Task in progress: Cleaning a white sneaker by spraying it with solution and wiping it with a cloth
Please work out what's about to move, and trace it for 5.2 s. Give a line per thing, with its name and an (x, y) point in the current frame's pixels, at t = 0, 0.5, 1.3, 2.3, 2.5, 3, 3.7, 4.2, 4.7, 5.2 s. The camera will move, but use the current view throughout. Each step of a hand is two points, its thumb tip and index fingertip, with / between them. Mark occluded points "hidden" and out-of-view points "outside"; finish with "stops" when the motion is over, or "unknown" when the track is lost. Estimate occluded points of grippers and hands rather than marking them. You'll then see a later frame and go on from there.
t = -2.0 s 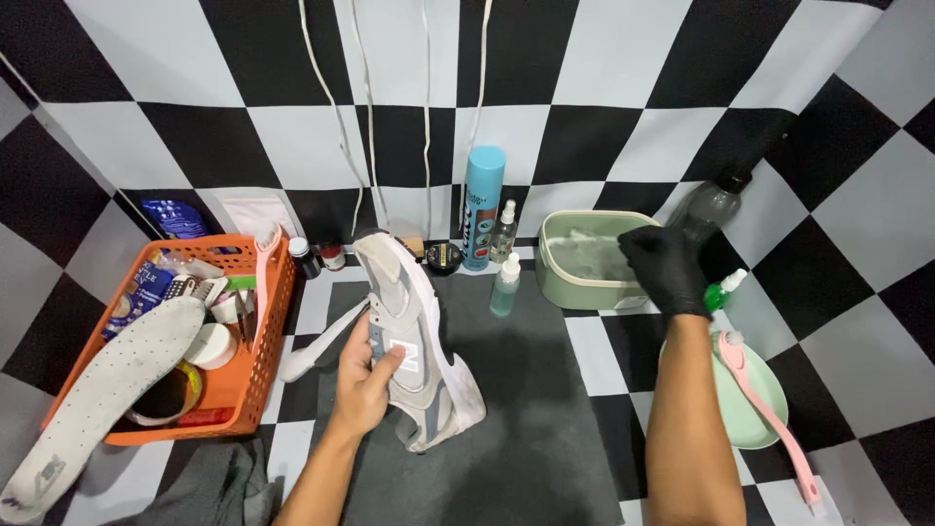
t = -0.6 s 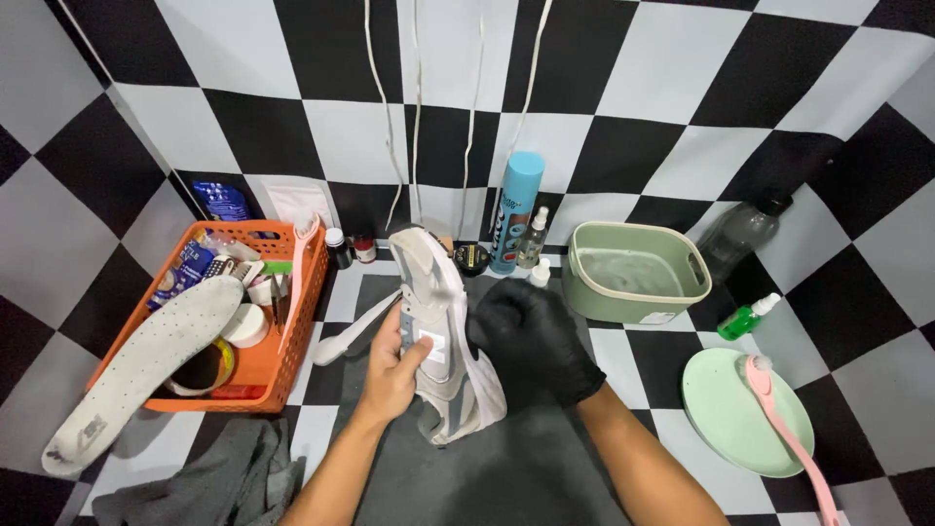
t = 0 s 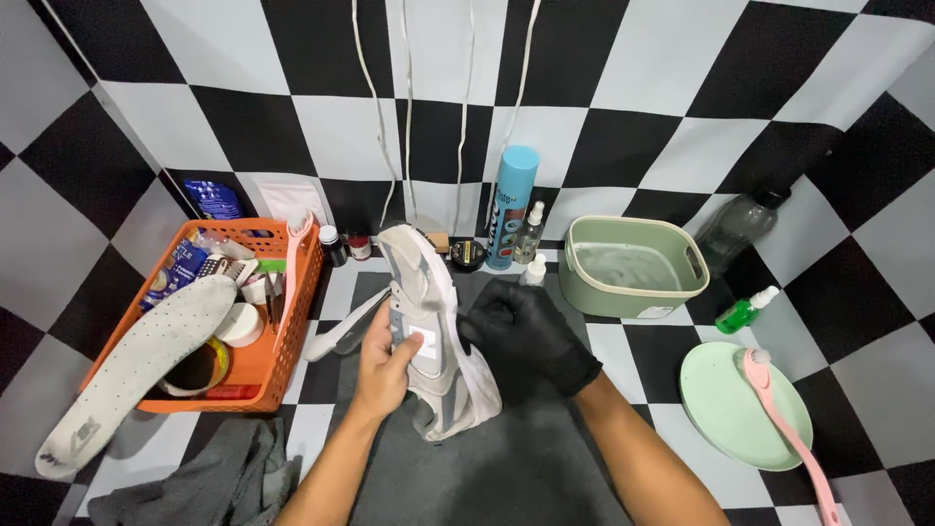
small grey toothbrush: (456, 311) (466, 303) (461, 307) (459, 307) (463, 297) (469, 289) stops
right hand: (473, 316)/(468, 309) (482, 303)/(488, 297) (482, 307)/(481, 302) (475, 314)/(476, 309) (483, 294)/(479, 295) (487, 293)/(485, 292) (487, 288)/(487, 289) (488, 284)/(491, 283) (487, 294)/(487, 292) (480, 295)/(481, 295)

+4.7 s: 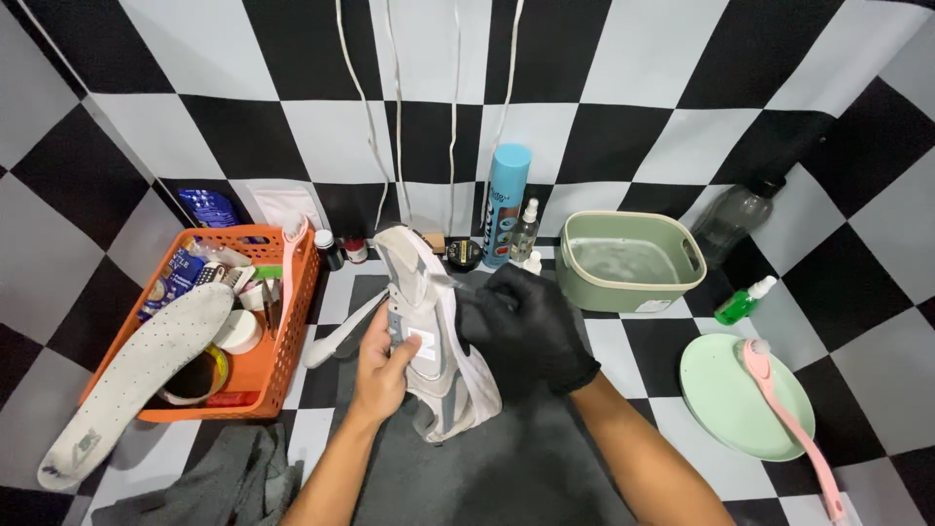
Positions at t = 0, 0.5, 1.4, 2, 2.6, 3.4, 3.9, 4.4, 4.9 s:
small grey toothbrush: (463, 283) (463, 283) (460, 287) (448, 316) (448, 314) (451, 313) (449, 313) (449, 315) (449, 305)
right hand: (482, 294)/(483, 292) (476, 295)/(478, 295) (476, 290)/(480, 289) (462, 319)/(463, 317) (463, 320)/(465, 316) (459, 316)/(461, 314) (455, 316)/(471, 329) (459, 316)/(472, 331) (463, 304)/(476, 320)

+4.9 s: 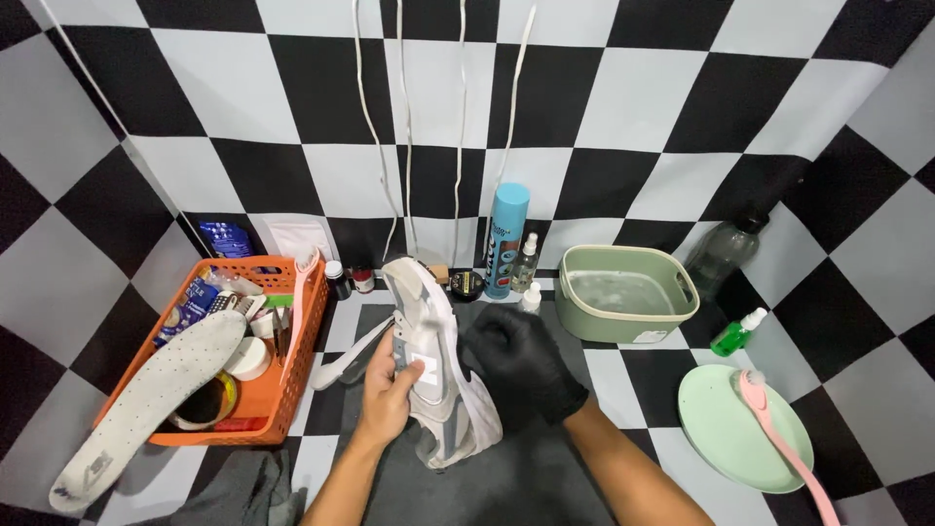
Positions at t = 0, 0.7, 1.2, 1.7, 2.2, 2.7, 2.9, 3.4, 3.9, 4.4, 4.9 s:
right hand: (467, 331)/(479, 347) (471, 331)/(482, 343) (459, 347)/(472, 358) (473, 335)/(482, 347) (473, 327)/(482, 340) (484, 325)/(483, 321) (471, 337)/(475, 330) (466, 349)/(470, 344) (460, 349)/(467, 344) (458, 344)/(466, 342) (475, 334)/(482, 329)

